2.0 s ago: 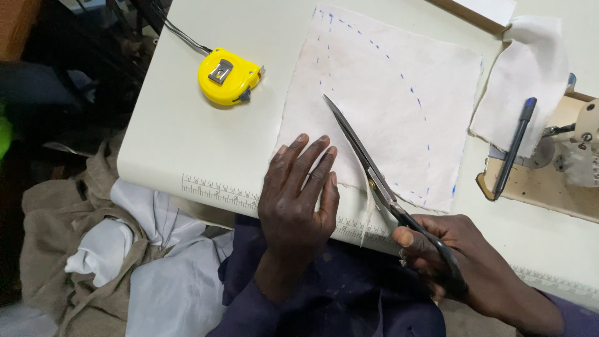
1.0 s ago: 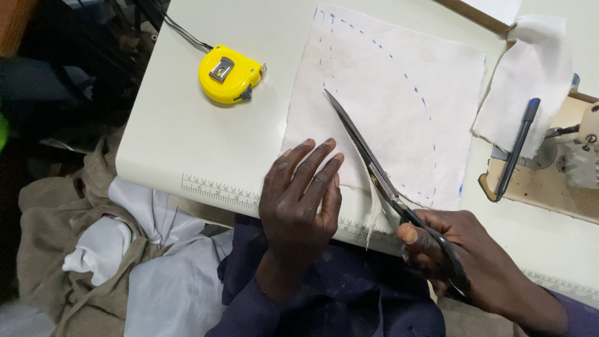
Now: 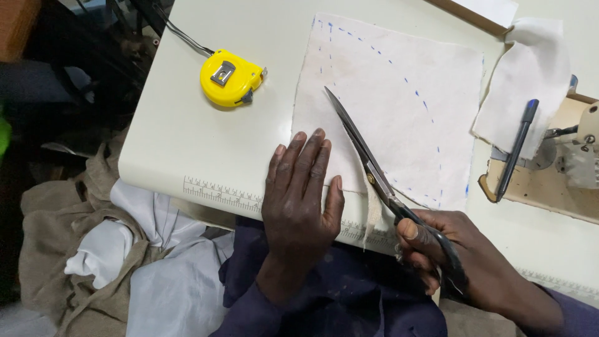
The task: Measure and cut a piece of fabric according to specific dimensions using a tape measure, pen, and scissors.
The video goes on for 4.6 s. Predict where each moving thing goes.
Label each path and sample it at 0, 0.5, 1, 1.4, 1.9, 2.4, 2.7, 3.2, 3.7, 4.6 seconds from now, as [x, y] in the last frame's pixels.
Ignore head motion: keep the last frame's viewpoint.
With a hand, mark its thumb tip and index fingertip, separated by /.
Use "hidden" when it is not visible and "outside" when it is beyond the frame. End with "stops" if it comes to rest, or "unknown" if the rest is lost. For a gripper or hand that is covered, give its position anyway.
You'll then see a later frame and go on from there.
black-handled tailor scissors: [387, 193] [386, 195] [385, 190] [385, 190] [386, 189] [386, 184] [384, 184] stops
left hand: [335, 174]/[329, 143] [334, 174]/[328, 144] [337, 174]/[330, 145] [335, 174]/[330, 146] [338, 173]/[331, 147] [339, 176]/[332, 151] [339, 175]/[332, 151] [340, 175]/[334, 153] stops
right hand: [395, 220]/[412, 254] [392, 225]/[417, 253] [396, 216]/[406, 250] [393, 220]/[412, 245] [396, 216]/[413, 246] [394, 210]/[419, 243] [399, 225]/[417, 240] [395, 208]/[406, 243] [393, 206]/[406, 240] [392, 208]/[402, 240]

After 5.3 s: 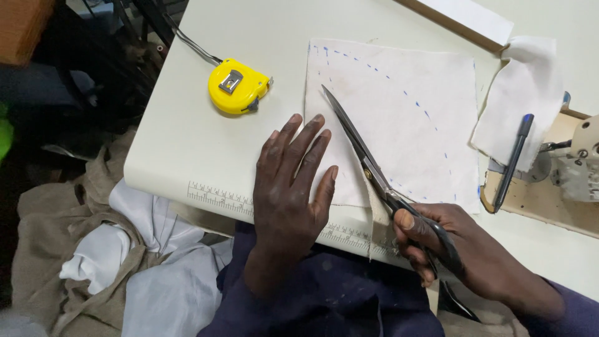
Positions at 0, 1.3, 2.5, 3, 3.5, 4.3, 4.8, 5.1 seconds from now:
black-handled tailor scissors: [383, 188] [381, 189] [379, 185] [377, 179] [375, 180] [375, 175] stops
right hand: [392, 215]/[401, 245] [389, 217]/[404, 248] [387, 211]/[400, 243] [385, 205]/[399, 234] [385, 204]/[398, 237] [384, 199]/[397, 233] [382, 202]/[393, 231] [379, 201]/[395, 226]

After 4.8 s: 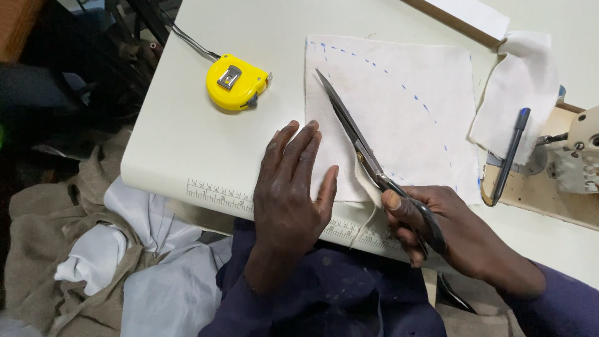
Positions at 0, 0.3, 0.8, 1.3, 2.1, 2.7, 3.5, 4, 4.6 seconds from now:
black-handled tailor scissors: [373, 169] [372, 167] [372, 167] [373, 163] [371, 163] [367, 157] [367, 157] stops
right hand: [381, 196]/[393, 225] [378, 195]/[394, 220] [375, 191]/[399, 223] [388, 190]/[395, 223] [382, 190]/[397, 213] [382, 181]/[391, 216] [384, 178]/[387, 216] [386, 170]/[382, 215] [376, 175]/[383, 214]

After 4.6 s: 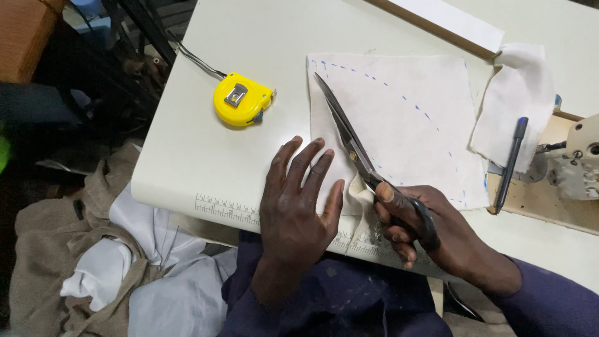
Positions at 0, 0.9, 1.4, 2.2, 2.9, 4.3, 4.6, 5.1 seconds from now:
black-handled tailor scissors: [365, 166] [362, 160] [362, 162] [360, 156] [359, 153] [357, 146] stops
right hand: [378, 186]/[386, 224] [384, 176]/[382, 221] [379, 178]/[381, 222] [381, 171]/[377, 215] [383, 163]/[376, 218] [381, 157]/[371, 210] [379, 156]/[371, 207] [372, 159]/[373, 204]

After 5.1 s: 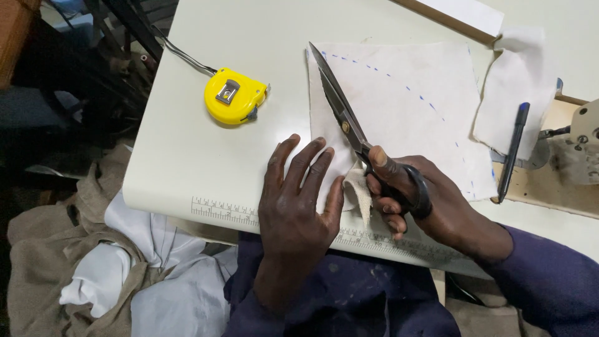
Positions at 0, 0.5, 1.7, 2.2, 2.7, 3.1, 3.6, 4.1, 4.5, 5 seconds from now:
black-handled tailor scissors: [354, 135] [353, 128] [350, 120] [368, 102] [439, 159] [463, 160] [476, 163] [490, 161] [483, 165] [474, 164]
white fabric with blue dashed markings: [401, 119] [400, 117] [401, 114] [405, 106] [405, 106] [405, 106] [405, 106] [390, 103] [385, 95] [373, 93]
curved white fabric offcut: hidden hidden hidden [340, 181] [297, 158] [299, 155] [314, 149] [293, 146] stops
left hand: [340, 175]/[331, 151] [341, 174]/[330, 151] [341, 175]/[331, 151] [322, 171]/[327, 161] [261, 168]/[277, 154] [262, 152]/[271, 109] [327, 144]/[305, 97] [367, 146]/[331, 98] [375, 142]/[346, 91] [383, 156]/[364, 99]
right hand: [373, 150]/[374, 196] [374, 138]/[371, 189] [368, 143]/[372, 179] [405, 109]/[392, 167] [500, 200]/[451, 229] [500, 207]/[446, 221] [530, 219]/[456, 227] [543, 216]/[464, 224] [532, 221]/[465, 230] [503, 210]/[451, 223]

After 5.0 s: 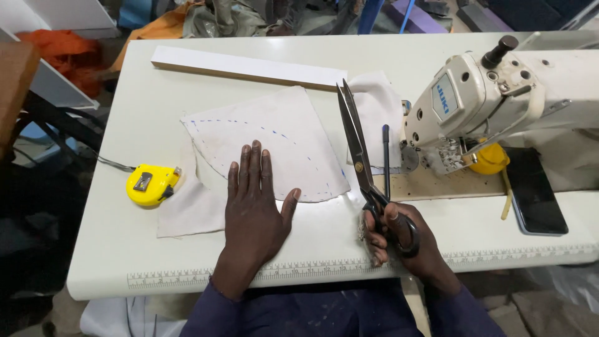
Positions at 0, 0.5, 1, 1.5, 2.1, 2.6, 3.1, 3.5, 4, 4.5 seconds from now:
black-handled tailor scissors: [362, 175] [373, 168] [385, 162] [384, 182] [418, 267] [405, 253] [404, 244] stops
white fabric with blue dashed markings: [271, 143] [275, 141] [288, 138] [285, 132] [270, 142] [277, 140] [273, 141] stops
left hand: [297, 189]/[265, 150] [288, 184]/[269, 154] [305, 198]/[289, 172] [308, 191]/[302, 171] [335, 196]/[329, 171] [348, 202]/[347, 178] [345, 197]/[337, 170] stops
right hand: [389, 205]/[368, 229] [397, 195]/[375, 219] [412, 191]/[386, 215] [416, 214]/[396, 239] [463, 314]/outside [429, 295]/[426, 317] [424, 294]/[426, 308] [419, 292]/[427, 311] [422, 290]/[435, 313] [429, 293]/[448, 327]

